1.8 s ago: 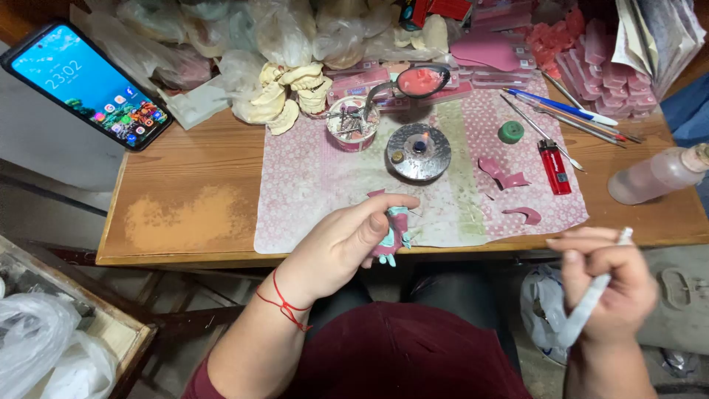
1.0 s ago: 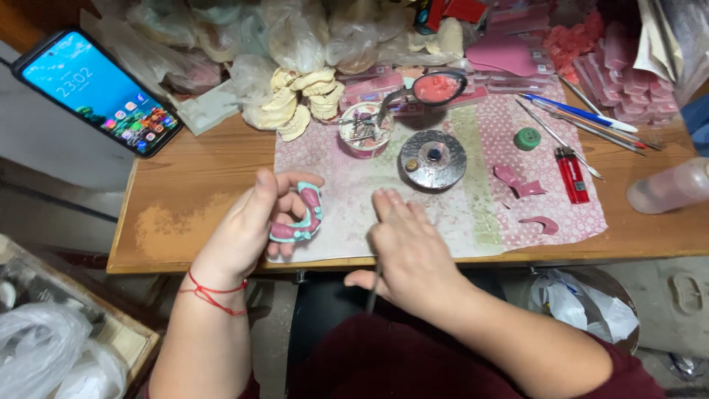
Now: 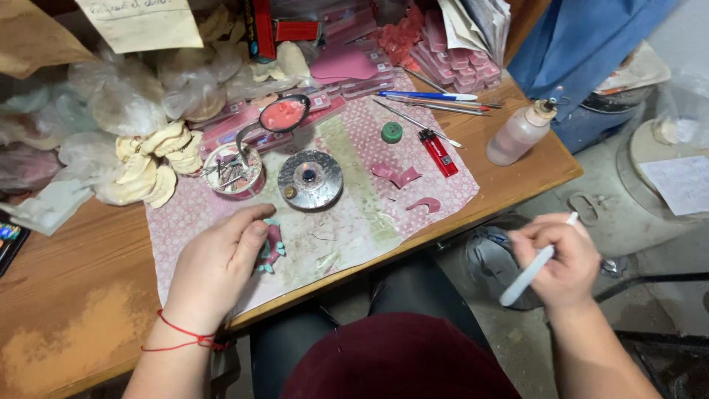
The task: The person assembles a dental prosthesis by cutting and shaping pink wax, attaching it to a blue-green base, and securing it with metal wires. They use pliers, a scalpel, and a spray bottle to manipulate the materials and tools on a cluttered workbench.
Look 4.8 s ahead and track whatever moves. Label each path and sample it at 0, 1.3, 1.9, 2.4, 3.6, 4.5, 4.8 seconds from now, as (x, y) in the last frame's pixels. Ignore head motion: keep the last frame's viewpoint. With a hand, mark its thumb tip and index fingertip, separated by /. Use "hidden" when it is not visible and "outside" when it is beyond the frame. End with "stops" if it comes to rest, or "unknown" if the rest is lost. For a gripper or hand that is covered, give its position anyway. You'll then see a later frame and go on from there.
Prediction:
metal scalpel: (534, 266) (429, 272) (419, 291) (394, 294) (410, 238) (372, 178) (380, 179)
curved pink wax strip: (424, 203) (366, 246) (353, 282) (330, 284) (332, 223) (300, 175) (306, 174)
left hand: (262, 224)/(272, 212) (352, 254)/(354, 248) (347, 301)/(342, 288) (316, 292)/(314, 295) (291, 289)/(304, 299) (301, 298)/(314, 311) (311, 299)/(323, 311)
right hand: (514, 232)/(535, 251) (373, 256)/(416, 243) (365, 287)/(398, 271) (344, 288)/(375, 273) (349, 223)/(388, 215) (321, 171)/(354, 162) (327, 168)/(360, 160)

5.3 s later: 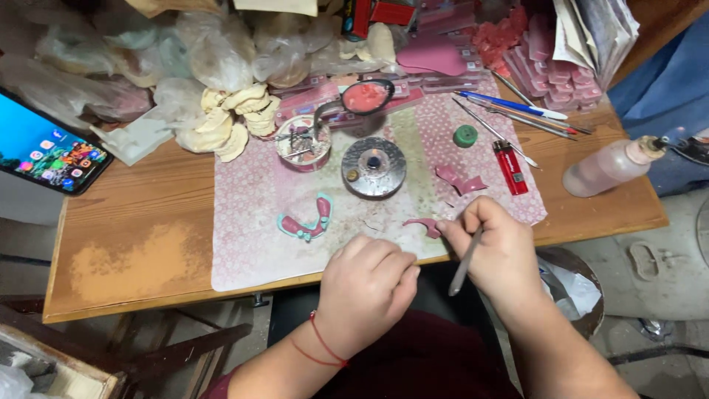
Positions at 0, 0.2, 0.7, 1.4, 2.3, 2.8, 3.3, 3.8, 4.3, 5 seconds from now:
metal scalpel: (466, 259) (483, 261) (522, 246) (476, 259) (469, 261) (471, 267) (473, 275) (552, 230) (483, 210) (493, 208)
angular pink wax offcut: (459, 181) (459, 181) (459, 181) (459, 181) (459, 181) (459, 181) (459, 181) (459, 181) (459, 181) (522, 214)
left hand: (414, 264)/(410, 265) (430, 251)/(427, 237) (425, 227)/(429, 231) (426, 235)/(419, 236) (428, 233)/(418, 235) (428, 231)/(417, 236) (428, 231)/(417, 238) (430, 234)/(415, 242) (409, 227)/(407, 228) (402, 233)/(401, 232)
right hand: (442, 226)/(478, 237) (452, 225)/(490, 239) (489, 220)/(488, 211) (447, 241)/(457, 247) (441, 243)/(455, 254) (442, 243)/(465, 262) (451, 249)/(469, 272) (528, 230)/(522, 227) (505, 218)/(504, 229) (543, 215)/(536, 206)

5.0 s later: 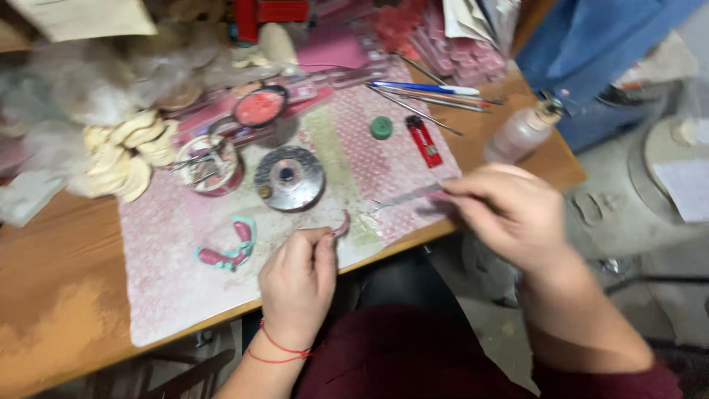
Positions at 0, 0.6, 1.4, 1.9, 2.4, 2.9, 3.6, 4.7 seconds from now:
curved pink wax strip: (343, 224) (478, 268) (643, 275) (585, 270) (360, 328) (279, 264) (297, 173) (287, 171)
left hand: (325, 240)/(325, 240) (458, 277)/(455, 272) (594, 255)/(591, 258) (594, 281)/(593, 271) (364, 338)/(339, 337) (210, 306)/(208, 313) (236, 267)/(237, 242) (259, 186)/(258, 187)
right hand: (454, 198)/(447, 188) (576, 264)/(570, 251) (662, 270)/(657, 258) (585, 273)/(583, 258) (369, 326)/(372, 321) (286, 262)/(294, 260) (307, 169)/(312, 167) (313, 166)/(311, 157)

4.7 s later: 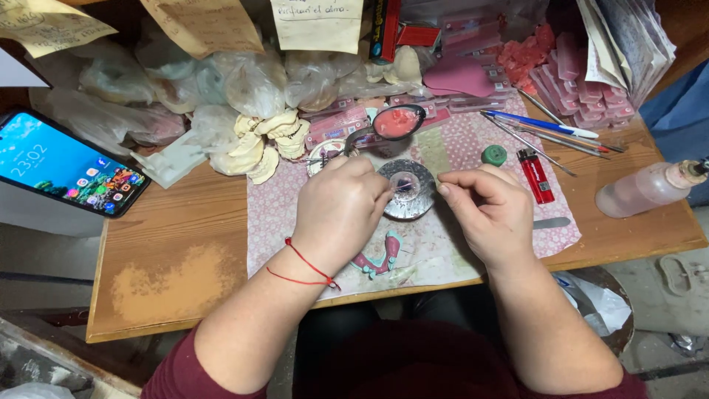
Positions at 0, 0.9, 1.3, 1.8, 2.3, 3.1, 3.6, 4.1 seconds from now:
curved pink wax strip: (412, 184) (380, 252) (375, 262) (372, 264) hidden hidden hidden hidden
left hand: (384, 193)/(382, 194) (370, 254)/(371, 249) (366, 259)/(365, 263) (362, 264)/(361, 262) (363, 258)/(363, 264) (371, 268)/(366, 279) (365, 284)/(377, 266) (364, 283)/(357, 242)
right hand: (439, 184)/(439, 176) (391, 250)/(389, 247) (382, 250)/(384, 253) (383, 246)/(389, 250) (383, 254)/(392, 255) (407, 265)/(386, 254) (404, 270)/(388, 257) (401, 269)/(391, 261)

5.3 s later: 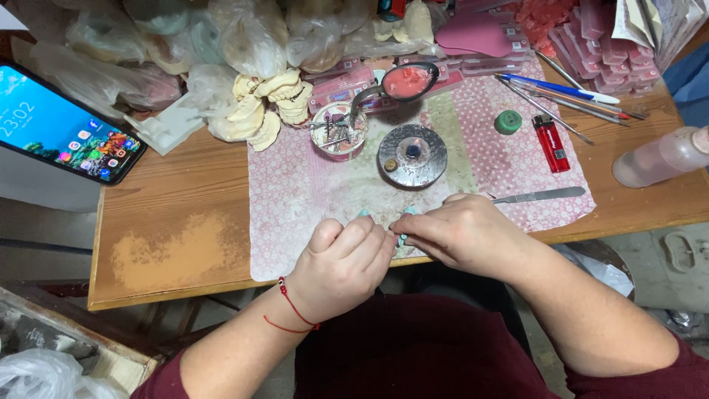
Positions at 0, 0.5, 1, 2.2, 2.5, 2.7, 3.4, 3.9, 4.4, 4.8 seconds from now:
blue-green dental model with pink wax: (399, 231) (398, 231) (397, 231) (387, 230) (386, 230) (387, 236) (414, 224) (396, 203) (387, 191) (383, 191)
translucent torch bottle with nozzle: (660, 158) (660, 158) (660, 158) (660, 158) (660, 158) (660, 158) (660, 158) (662, 156) (450, 231) (433, 240)
left hand: (389, 242)/(390, 236) (387, 241)/(384, 243) (385, 241)/(383, 245) (388, 257)/(366, 200) (360, 240)/(364, 208) (363, 241)/(366, 220) (380, 244)/(381, 216) (367, 234)/(362, 207) (365, 230)/(355, 202) (364, 228)/(354, 201)
right hand: (407, 237)/(400, 229) (410, 231)/(406, 232) (405, 233)/(402, 233) (411, 237)/(404, 198) (410, 236)/(409, 201) (411, 233)/(405, 203) (435, 216)/(440, 183) (627, 160)/(690, 139) (433, 266)/(460, 202) (418, 269)/(436, 207)

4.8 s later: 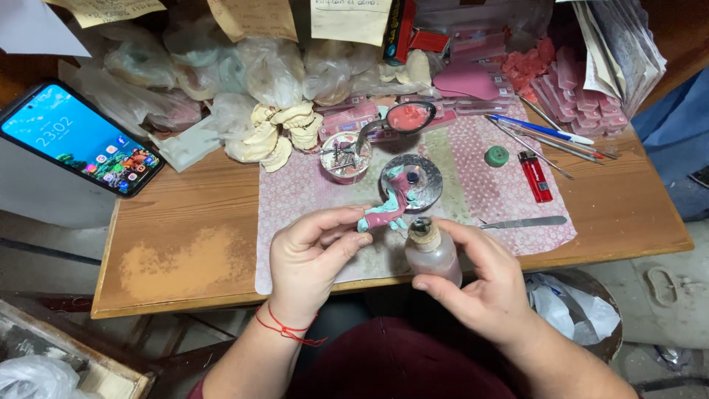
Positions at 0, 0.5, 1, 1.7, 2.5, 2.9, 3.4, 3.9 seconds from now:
blue-green dental model with pink wax: (388, 207) (389, 211) (389, 214) (385, 225) (429, 240) (422, 240) (415, 241) (409, 236)
translucent torch bottle with nozzle: (431, 255) (433, 258) (442, 249) (637, 186) (669, 191) stops
left hand: (369, 241)/(361, 217) (369, 243)/(361, 219) (364, 243)/(356, 214) (357, 246)/(355, 223) (398, 262)/(394, 240) (396, 261)/(392, 240) (386, 261)/(383, 238) (387, 260)/(383, 238)
right hand: (417, 281)/(433, 225) (419, 282)/(437, 226) (424, 272)/(445, 219) (602, 191)/(666, 173) (454, 255)/(460, 199) (435, 248)/(463, 195) (464, 334)/(466, 287) (457, 315)/(461, 273)

